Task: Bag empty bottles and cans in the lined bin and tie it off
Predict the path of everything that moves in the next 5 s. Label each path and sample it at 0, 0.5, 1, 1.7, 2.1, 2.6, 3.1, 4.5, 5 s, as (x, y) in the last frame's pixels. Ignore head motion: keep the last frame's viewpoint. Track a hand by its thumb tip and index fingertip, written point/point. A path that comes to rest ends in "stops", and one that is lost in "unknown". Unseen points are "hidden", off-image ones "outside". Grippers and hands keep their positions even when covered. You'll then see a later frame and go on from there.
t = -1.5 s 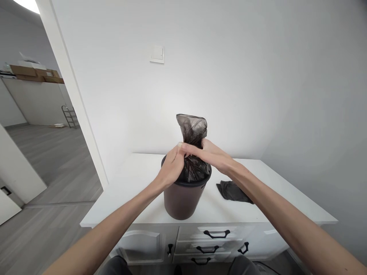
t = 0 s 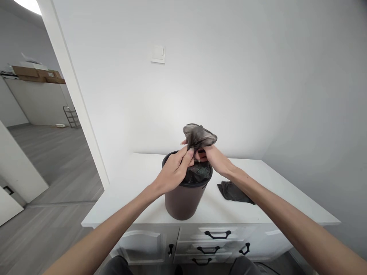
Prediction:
filled black trash bag: (197, 160) (201, 162) (202, 165) (196, 169) (198, 167) (188, 170) (187, 169) hidden hidden
left hand: (195, 150)/(192, 163) (198, 157)/(196, 170) (200, 156)/(193, 168) (198, 153)/(191, 166) (199, 156)/(197, 168) (191, 148)/(194, 159) (176, 142)/(178, 152) (147, 188)/(149, 191) (150, 187)/(151, 193)
right hand: (193, 146)/(193, 154) (189, 142)/(187, 157) (199, 139)/(205, 157) (206, 152)/(206, 173) (204, 152)/(206, 151) (193, 160)/(187, 157) (202, 180)/(202, 177) unknown

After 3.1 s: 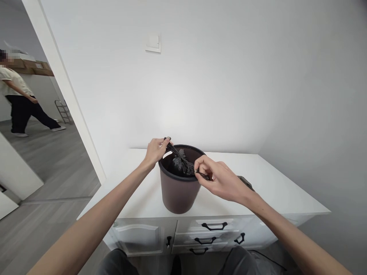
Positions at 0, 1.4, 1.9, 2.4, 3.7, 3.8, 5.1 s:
filled black trash bag: (182, 163) hidden hidden hidden (231, 165) stops
spare black trash bag: (244, 183) (244, 183) (244, 183) (244, 183) (224, 201) (216, 215) (199, 263)
left hand: (172, 137)/(174, 147) (143, 184)/(145, 187) (146, 183)/(147, 189) (148, 183)/(148, 188) (149, 188)/(149, 192) (150, 193)/(150, 196) (166, 219)/(165, 215)

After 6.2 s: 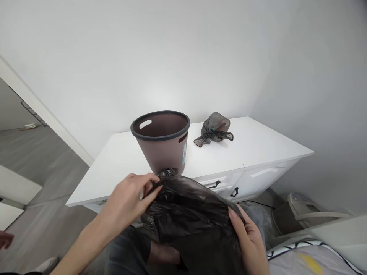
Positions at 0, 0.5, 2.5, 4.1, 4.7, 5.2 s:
spare black trash bag: (192, 222) (188, 213) (157, 159) (163, 137) (160, 142) (158, 144)
left hand: (159, 193)/(160, 188) (186, 225)/(195, 224) (137, 151)/(119, 107) unknown
right hand: (228, 206)/(216, 207) (222, 213)/(208, 210) (163, 116)/(164, 121) (183, 128)/(179, 126) (197, 139)/(192, 115) (165, 143)/(174, 144)

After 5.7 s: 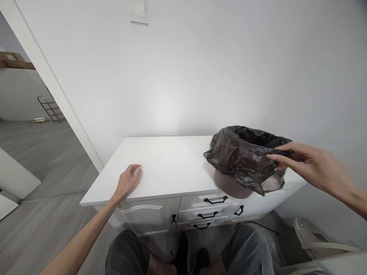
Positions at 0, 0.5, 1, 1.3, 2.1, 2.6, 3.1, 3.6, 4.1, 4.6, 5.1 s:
brown plastic waste bin: (245, 162) (273, 156) (274, 152) stops
filled black trash bag: (227, 141) (227, 141) (227, 141) (227, 141) (223, 145) (213, 156) (198, 163) (200, 167) (199, 168) (199, 172) (199, 168)
spare black trash bag: (248, 157) (276, 152) stops
left hand: (142, 169)/(141, 167) (141, 169)/(140, 167) (142, 170)/(141, 168) (142, 169)/(141, 168) (142, 170)/(141, 168) (146, 170)/(146, 170) (184, 178)/(188, 177) (199, 177)/(193, 177) (197, 177)/(199, 180) (191, 174)/(195, 169) (180, 165)/(180, 165)
right hand: (271, 160)/(272, 157) (284, 148)/(288, 146) (256, 165)/(254, 155) (225, 168)/(222, 160) (218, 163)/(216, 159) (205, 178)/(202, 175) (200, 184)/(198, 179) (209, 183)/(210, 175) (203, 180)/(201, 174) (203, 180)/(203, 182) (213, 185)/(213, 188)

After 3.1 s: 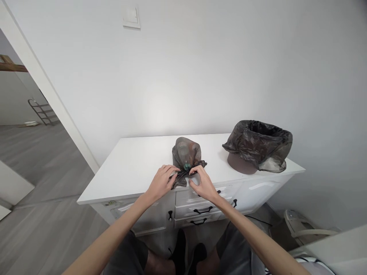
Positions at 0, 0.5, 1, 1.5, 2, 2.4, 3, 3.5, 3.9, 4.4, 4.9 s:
filled black trash bag: (186, 157) (187, 161) (185, 162) (185, 166) (188, 163) (189, 162) (189, 162) (187, 166) (189, 166) (180, 172) (192, 174)
clear bottle with teal cap: hidden hidden hidden hidden hidden hidden hidden hidden hidden (176, 174) (180, 166)
left hand: (177, 174)/(180, 173) (190, 172)/(185, 173) (188, 172)/(190, 174) (183, 170)/(186, 165) (172, 162)/(173, 162) (176, 168)/(179, 169) (178, 171)/(181, 167) (169, 148)/(169, 153) (176, 161)/(175, 154) (160, 174)/(159, 170) (185, 166)/(177, 150)
right hand: (192, 180)/(190, 175) (199, 177)/(201, 169) (194, 174)/(192, 170) (194, 175)/(194, 177) (203, 179)/(204, 182) (190, 181)/(188, 179) (188, 186)/(188, 180) (191, 195)/(191, 196) (179, 181)/(172, 175) (189, 179)/(181, 169) (200, 171)/(196, 160)

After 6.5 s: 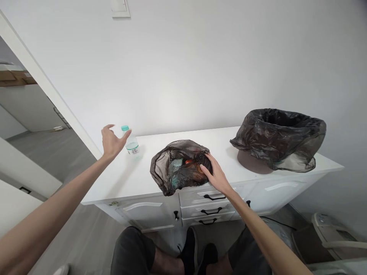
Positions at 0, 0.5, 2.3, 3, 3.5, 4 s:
filled black trash bag: (181, 166) (183, 165) (181, 168) (186, 167) (188, 163) (182, 169)
orange drink can: (196, 168) (196, 168) (196, 168) (196, 168) (164, 149) (95, 178)
left hand: (130, 131)/(119, 130) (169, 176)/(179, 177) (112, 143)/(98, 138) (194, 171)/(200, 163) (166, 161)/(165, 142) (109, 177)/(97, 175)

